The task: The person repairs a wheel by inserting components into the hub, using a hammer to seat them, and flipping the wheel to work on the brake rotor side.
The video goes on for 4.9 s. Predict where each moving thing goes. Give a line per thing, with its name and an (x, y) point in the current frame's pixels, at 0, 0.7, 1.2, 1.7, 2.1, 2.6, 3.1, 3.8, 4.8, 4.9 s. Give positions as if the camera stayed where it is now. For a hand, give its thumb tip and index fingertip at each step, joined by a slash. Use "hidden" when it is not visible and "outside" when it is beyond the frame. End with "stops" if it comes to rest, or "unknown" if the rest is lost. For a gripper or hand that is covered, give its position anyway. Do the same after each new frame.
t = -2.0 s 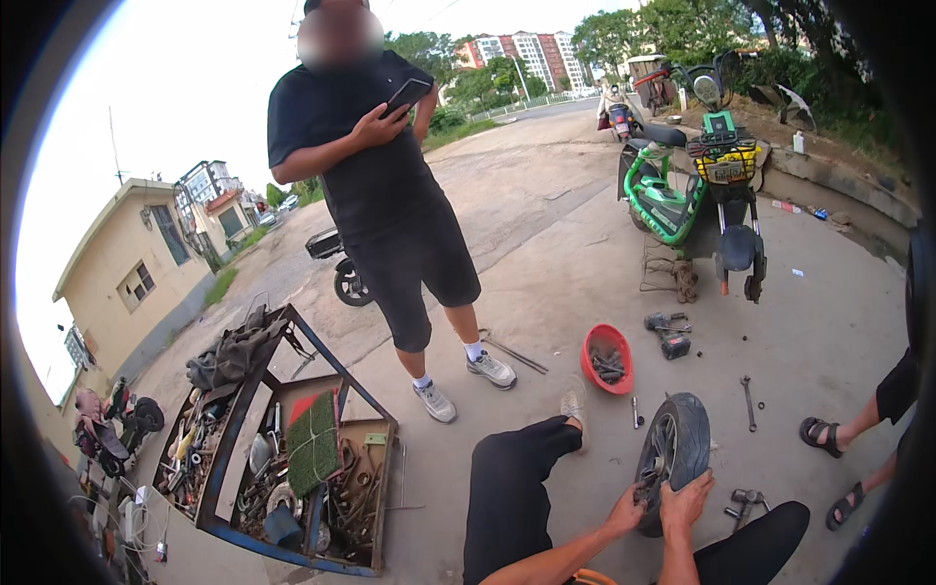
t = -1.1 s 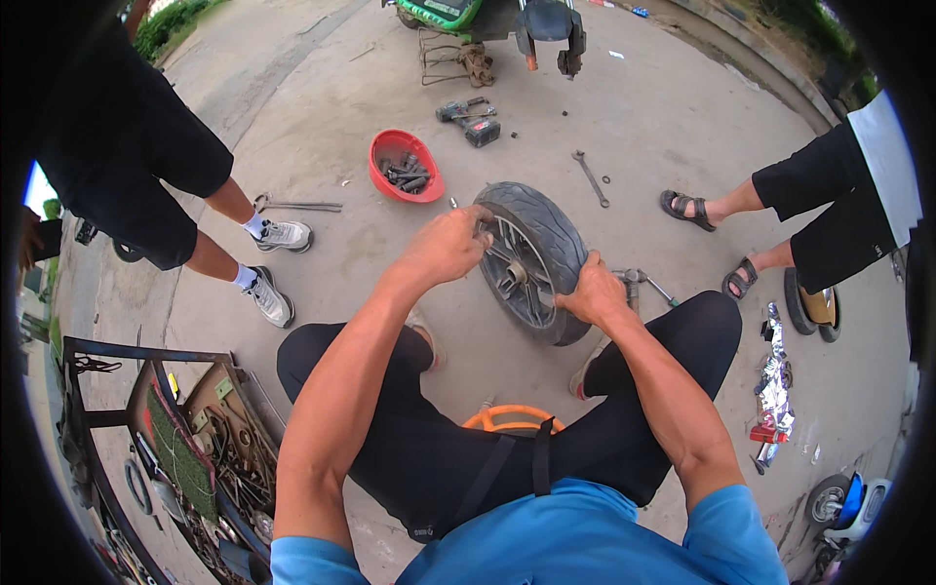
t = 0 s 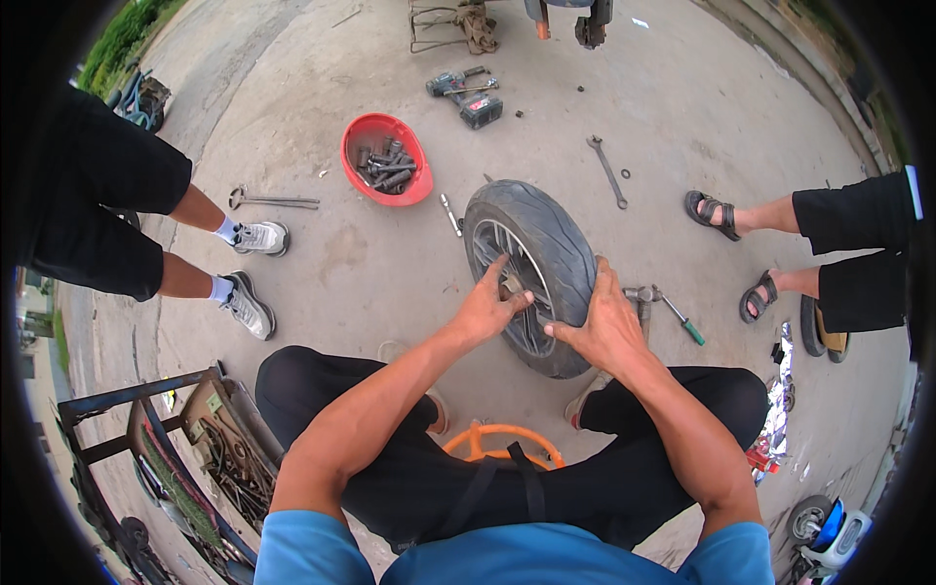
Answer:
scooter wheel with black tire: (529, 276) (527, 281) (537, 294) (503, 287) (503, 303) (517, 299) (526, 292) (533, 289) (521, 281) (523, 281)
left hand: (534, 297)/(500, 259) (540, 305)/(480, 254) (542, 321)/(504, 273) (512, 326)/(481, 280) (511, 329)/(477, 281) (524, 321)/(485, 272) (510, 343)/(492, 294) (518, 346)/(511, 308) (471, 274)/(465, 195) (469, 284)/(467, 200)
right hand: (554, 329)/(608, 260) (548, 329)/(597, 259) (553, 368)/(595, 279) (523, 361)/(541, 278) (517, 371)/(548, 270) (539, 353)/(577, 259) (557, 342)/(599, 257) (560, 338)/(605, 255) (572, 311)/(586, 228) (572, 314)/(577, 230)

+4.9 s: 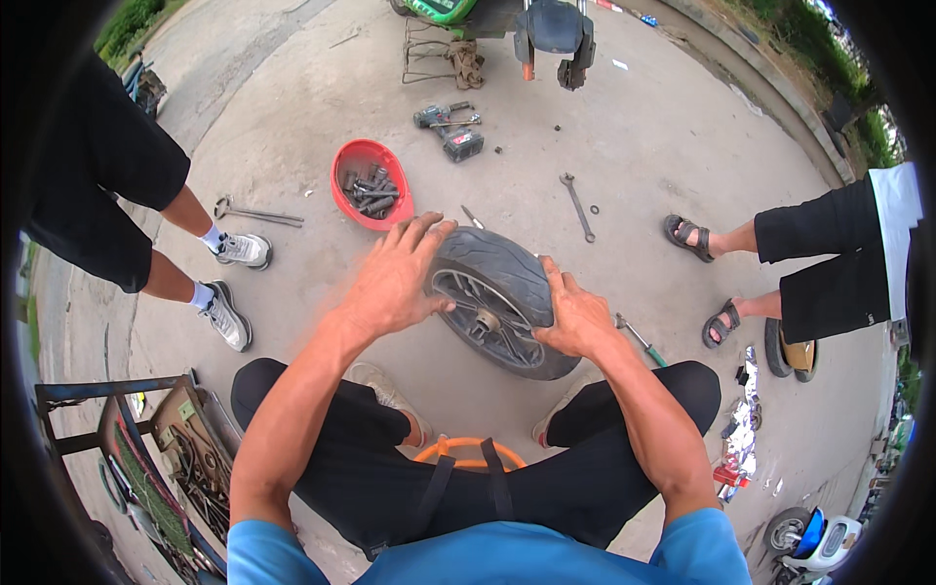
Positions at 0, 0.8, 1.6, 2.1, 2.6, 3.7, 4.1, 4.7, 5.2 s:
scooter wheel with black tire: (500, 301) (495, 368) (471, 348) (462, 327) (490, 347) (483, 306) (493, 302) (547, 290) (523, 302)
left hand: (450, 302)/(454, 223) (470, 430)/(475, 386) (452, 358)/(470, 311) (463, 345)/(494, 308) (486, 383)/(494, 320) (421, 306)/(424, 256) (406, 254)/(405, 210) (492, 352)/(463, 333) (462, 332)/(435, 314)
right hand: (545, 334)/(552, 256) (556, 401)/(531, 367) (513, 391)/(523, 318) (494, 408)/(511, 328) (532, 376)/(523, 317) (500, 343)/(527, 281) (509, 325)/(535, 265) (610, 258)/(622, 256) (586, 282)/(604, 276)

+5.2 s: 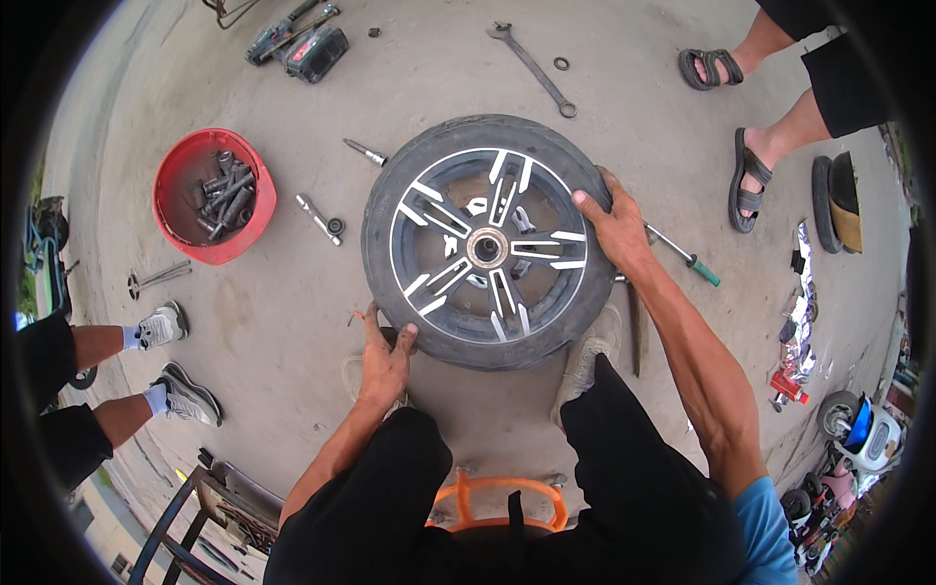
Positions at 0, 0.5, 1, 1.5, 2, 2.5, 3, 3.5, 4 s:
thin orange and silver shim strip: hidden (368, 313) (368, 314) (412, 334) (422, 357) (422, 357) (439, 346) (451, 348) (482, 329)
left hand: (415, 325)/(378, 304) (363, 337)/(351, 324) (362, 325)/(353, 319) (394, 349)/(395, 353) (410, 366)/(408, 367) (414, 368)/(411, 371) (423, 367)/(418, 363) (433, 362)/(430, 354) (445, 350)/(449, 338)
right hand: (577, 195)/(602, 171) (580, 222)/(606, 187) (598, 284)/(616, 242) (468, 352)/(461, 342) (450, 360)/(441, 356) (447, 359)/(441, 356) (451, 339)/(449, 330) (480, 340)/(476, 337) (492, 322)/(496, 321)

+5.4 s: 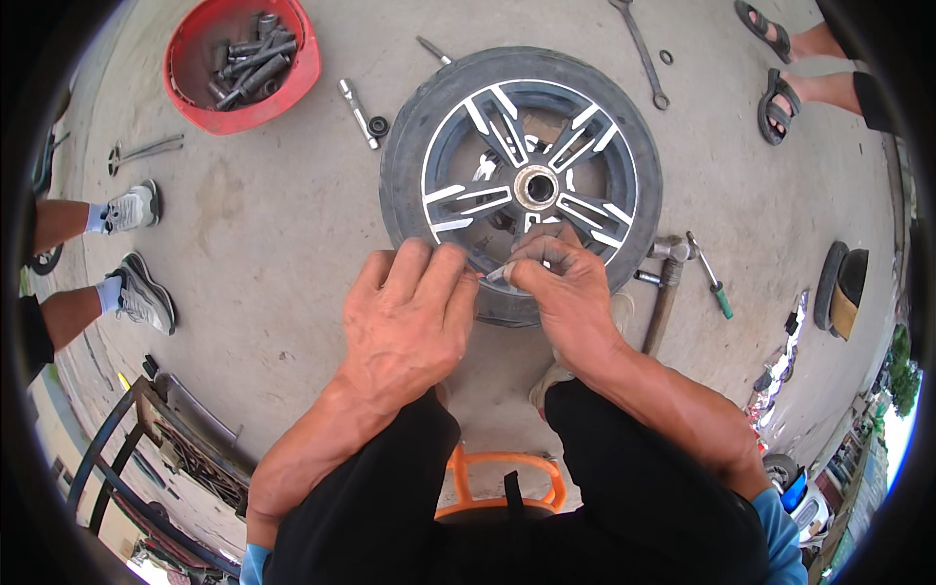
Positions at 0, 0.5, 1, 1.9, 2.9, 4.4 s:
thin orange and silver shim strip: (493, 273) (560, 267) (587, 251) (543, 254) (523, 274) (575, 203)
left hand: (450, 300)/(462, 282) (331, 233)/(328, 228) (299, 211)/(300, 193) (534, 264)/(524, 248) (510, 280)/(513, 276) (332, 169)/(326, 156)
right hand: (514, 277)/(514, 270) (576, 263)/(580, 256) (597, 253)/(602, 245) (556, 253)/(559, 245) (533, 286)/(528, 258) (593, 201)/(588, 203)

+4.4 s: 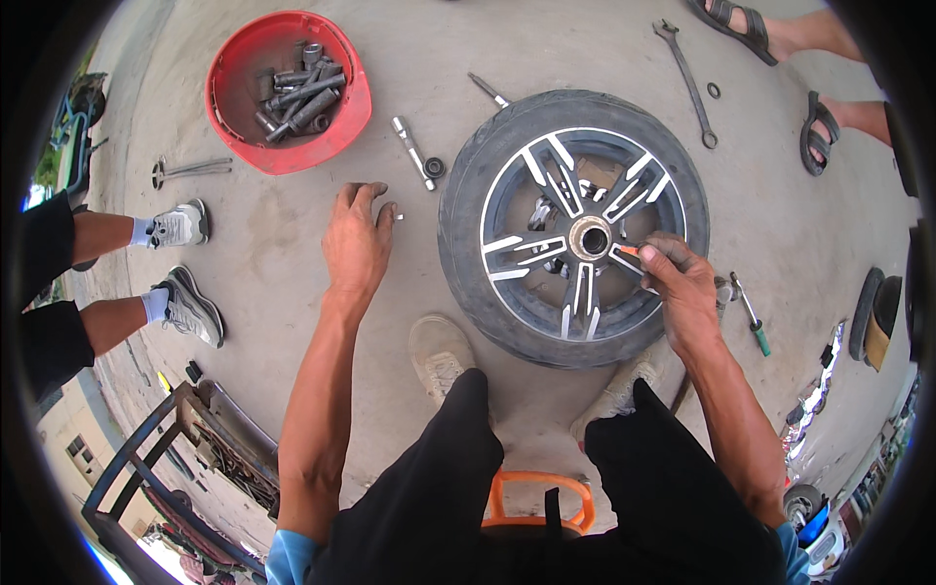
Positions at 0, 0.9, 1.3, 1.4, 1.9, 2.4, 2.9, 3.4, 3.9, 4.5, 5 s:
small round wheel bearing: (434, 167) (502, 206) (544, 240) (549, 241) (558, 251) (591, 245) stops
thin orange and silver shim strip: (627, 250) (609, 241) (606, 241) (606, 241) (604, 245) (608, 240) (607, 242) (607, 243) (606, 244) hidden hidden
left hand: (388, 205)/(382, 192) (500, 223)/(501, 180) (543, 257)/(548, 220) (547, 260)/(551, 222) (556, 270)/(560, 231) (587, 265)/(595, 230) (590, 260)/(606, 228) (584, 257)/(598, 223) stops
right hand: (645, 250)/(639, 250) (622, 240)/(620, 244) (618, 241)/(620, 245) (619, 239)/(621, 244) (616, 247)/(625, 250) (618, 241)/(625, 247) (617, 241)/(619, 244) stops

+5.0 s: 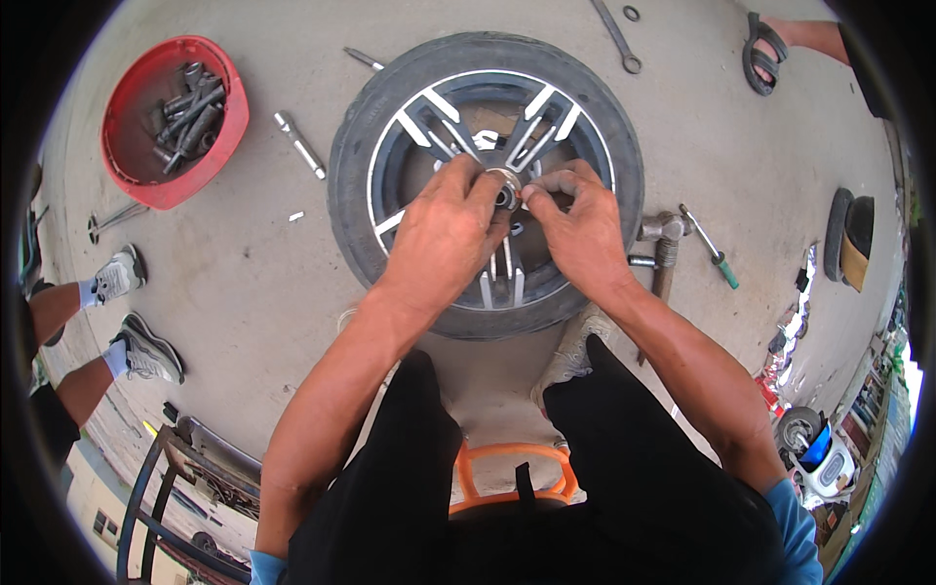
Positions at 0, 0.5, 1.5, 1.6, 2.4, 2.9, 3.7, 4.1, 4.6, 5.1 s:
small round wheel bearing: (503, 196) (515, 193) (490, 202) (483, 205) (314, 247) (302, 256) stops
thin orange and silver shim strip: hidden hidden (523, 195) (522, 195) (559, 213) (497, 261) (490, 284) (488, 281) (481, 298) hidden
left hand: (502, 217)/(505, 179) (509, 221)/(509, 180) (491, 222)/(482, 182) (482, 223)/(474, 184) (311, 255)/(295, 237) (477, 274)/(472, 260) (479, 288)/(477, 284) (478, 294)/(470, 272) (469, 318)/(465, 288) (447, 317)/(439, 302)
right hand: (533, 192)/(537, 193) (544, 192)/(547, 193) (542, 195)/(543, 197) (543, 195)/(543, 197) (570, 213)/(565, 218) (516, 254)/(514, 250) (501, 290)/(503, 280) (505, 289)/(508, 275) (506, 305)/(501, 303) (511, 297)/(506, 279)

